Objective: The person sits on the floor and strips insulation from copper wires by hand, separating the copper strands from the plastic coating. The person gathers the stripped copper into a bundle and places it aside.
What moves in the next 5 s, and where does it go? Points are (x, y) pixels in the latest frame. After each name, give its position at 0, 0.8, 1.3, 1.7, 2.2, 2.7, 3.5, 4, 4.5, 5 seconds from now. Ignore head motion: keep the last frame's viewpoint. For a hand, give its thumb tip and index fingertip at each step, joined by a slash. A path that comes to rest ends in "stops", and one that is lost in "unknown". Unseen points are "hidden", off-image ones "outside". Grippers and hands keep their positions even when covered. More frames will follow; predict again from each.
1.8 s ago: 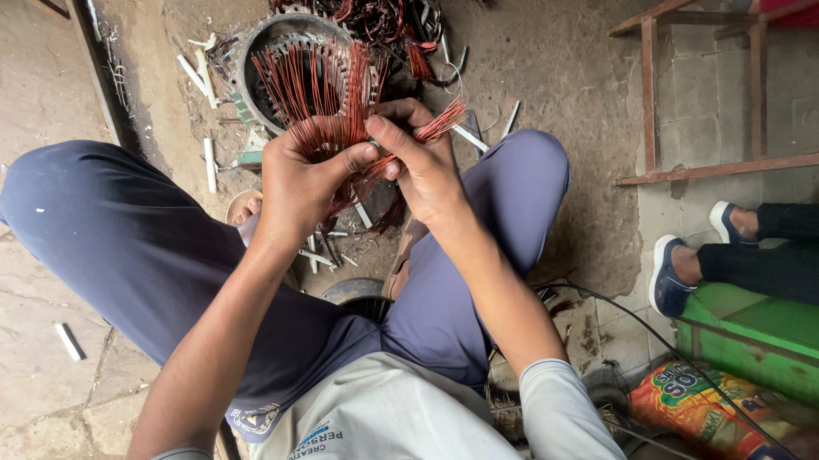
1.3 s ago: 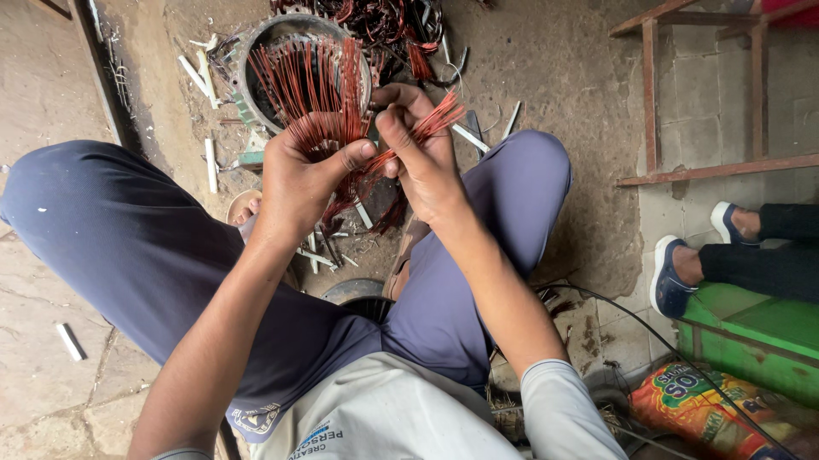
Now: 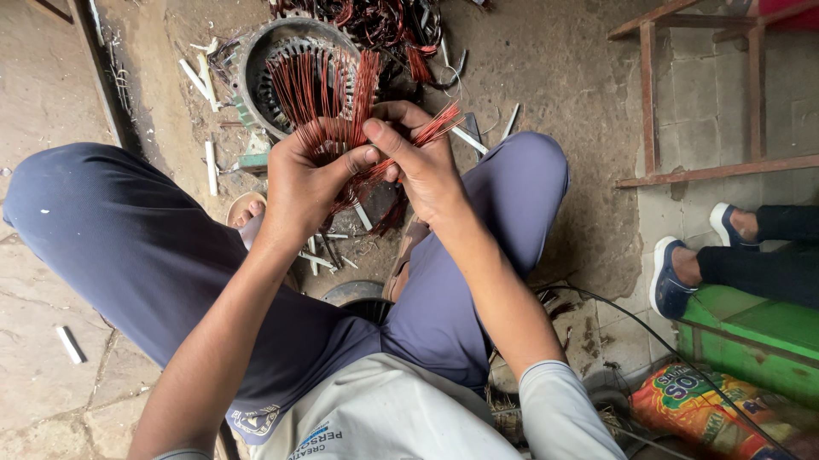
left hand: (371, 153)/(365, 132) (370, 149)/(369, 133) (365, 142)/(360, 125) (367, 145)/(364, 132) (367, 146)/(361, 131) (363, 140)/(357, 125) (360, 138)/(355, 123) (365, 140)/(360, 121) (375, 152)/(377, 133) (375, 151)/(373, 138)
right hand: (376, 127)/(374, 118) (383, 124)/(378, 103) (395, 116)/(391, 114) (388, 120)/(383, 113) (383, 123)/(385, 115) (391, 109)/(385, 103) (394, 108)/(390, 106) (398, 111)/(393, 101) (405, 106)/(397, 99) (395, 115)/(387, 100)

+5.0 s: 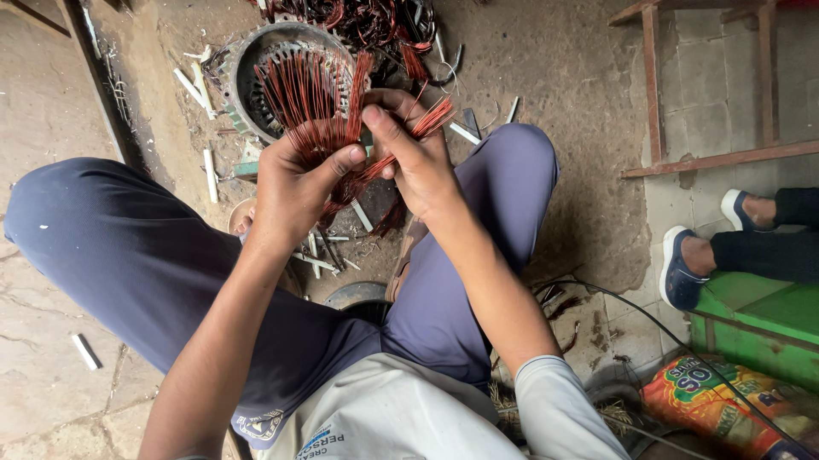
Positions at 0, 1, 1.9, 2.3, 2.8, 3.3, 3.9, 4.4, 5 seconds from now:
bundle of copper wire strands: (346, 133) (325, 126) (332, 132) (343, 139) (341, 132) (344, 133) (345, 132) (337, 124) (344, 129)
left hand: (358, 150)/(356, 138) (339, 135)/(335, 123) (350, 145)/(348, 130) (362, 155)/(363, 141) (357, 151)/(357, 135) (354, 151)/(350, 135) (355, 149)/(350, 132) (348, 143)/(344, 128) (354, 148)/(349, 120)

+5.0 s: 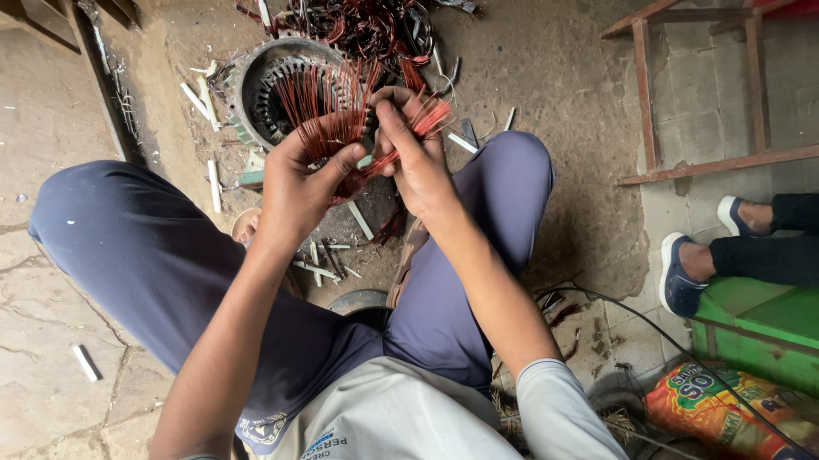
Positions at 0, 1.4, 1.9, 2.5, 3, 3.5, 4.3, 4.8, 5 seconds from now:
right hand: (386, 107)/(377, 100) (375, 111)/(371, 111) (370, 127)/(367, 117) (376, 114)/(369, 104) (379, 112)/(374, 108) (375, 114)/(370, 107) (378, 117)/(374, 111) (379, 119)/(376, 110) (371, 129)/(365, 117)

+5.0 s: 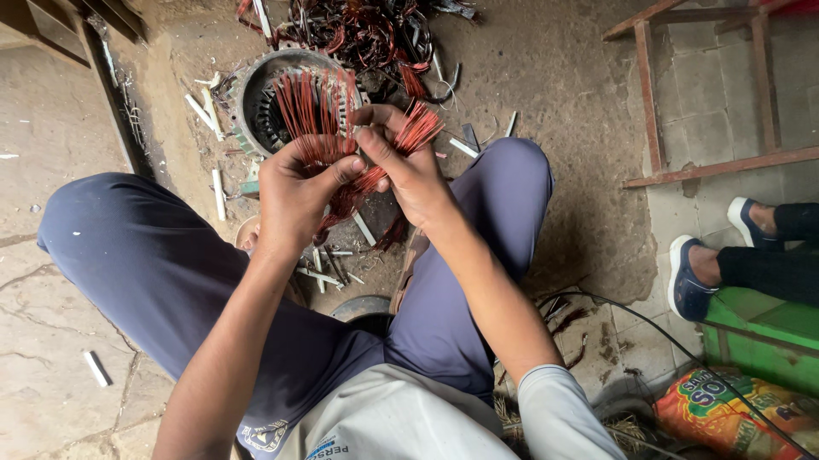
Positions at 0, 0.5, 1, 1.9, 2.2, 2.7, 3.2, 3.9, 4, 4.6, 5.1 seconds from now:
bundle of copper wire strands: (343, 149) (342, 146) (342, 150) (335, 143) (337, 146) (336, 154) (338, 156) (334, 147) (335, 148) (330, 145) (327, 143)
left hand: (357, 163)/(348, 150) (353, 160)/(345, 149) (357, 164)/(347, 151) (346, 155)/(340, 148) (351, 160)/(344, 151) (356, 167)/(344, 156) (360, 169)/(349, 162) (348, 157)/(346, 142) (353, 160)/(347, 147) (345, 154)/(340, 144) (340, 150)/(340, 141)
right hand: (367, 138)/(362, 126) (369, 132)/(366, 122) (364, 138)/(362, 130) (367, 131)/(365, 128) (370, 125)/(364, 123) (356, 145)/(353, 133) (365, 131)/(363, 122) (379, 122)/(374, 117) (369, 124)/(361, 112) (374, 123)/(372, 114) (372, 122)/(366, 119)

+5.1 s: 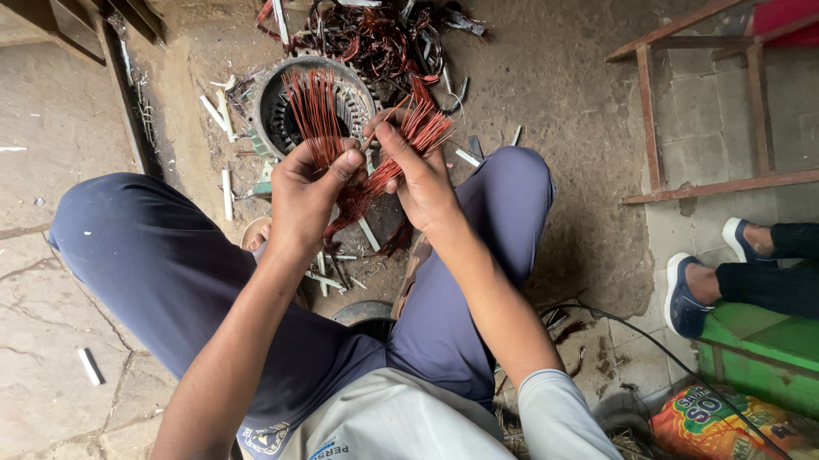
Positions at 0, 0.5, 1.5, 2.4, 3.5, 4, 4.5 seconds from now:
bundle of copper wire strands: (343, 148) (352, 155) (356, 157) (372, 159) (365, 163) (372, 165) (378, 165)
left hand: (355, 156)/(355, 147) (362, 166)/(362, 158) (369, 166)/(361, 155) (364, 168)/(363, 148) (362, 169)/(362, 153) (372, 178)/(371, 161) (366, 168)/(361, 147)
right hand: (388, 130)/(381, 127) (380, 137)/(372, 128) (388, 136)/(385, 119) (397, 119)/(391, 119) (382, 138)/(376, 120) (380, 139)/(376, 125) (414, 113)/(396, 117)

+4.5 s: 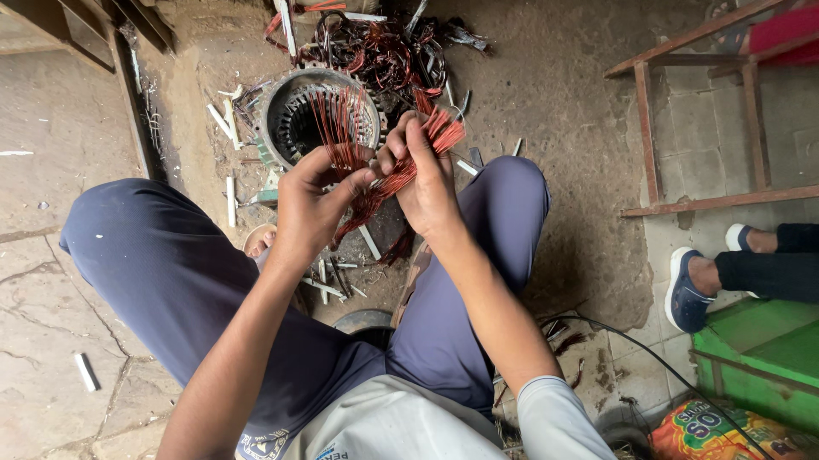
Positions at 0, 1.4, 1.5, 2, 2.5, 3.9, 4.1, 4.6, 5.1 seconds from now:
left hand: (371, 176)/(366, 155) (372, 178)/(373, 163) (369, 177)/(371, 164) (375, 181)/(373, 165) (372, 177)/(372, 165) (371, 190)/(370, 178) (370, 185)/(369, 165) stops
right hand: (419, 123)/(401, 127) (381, 151)/(378, 143) (393, 145)/(389, 137) (389, 138)/(382, 135) (395, 130)/(390, 132) (379, 159)/(371, 148) (384, 148)/(381, 143) (372, 154)/(365, 137) (371, 153)/(370, 146)

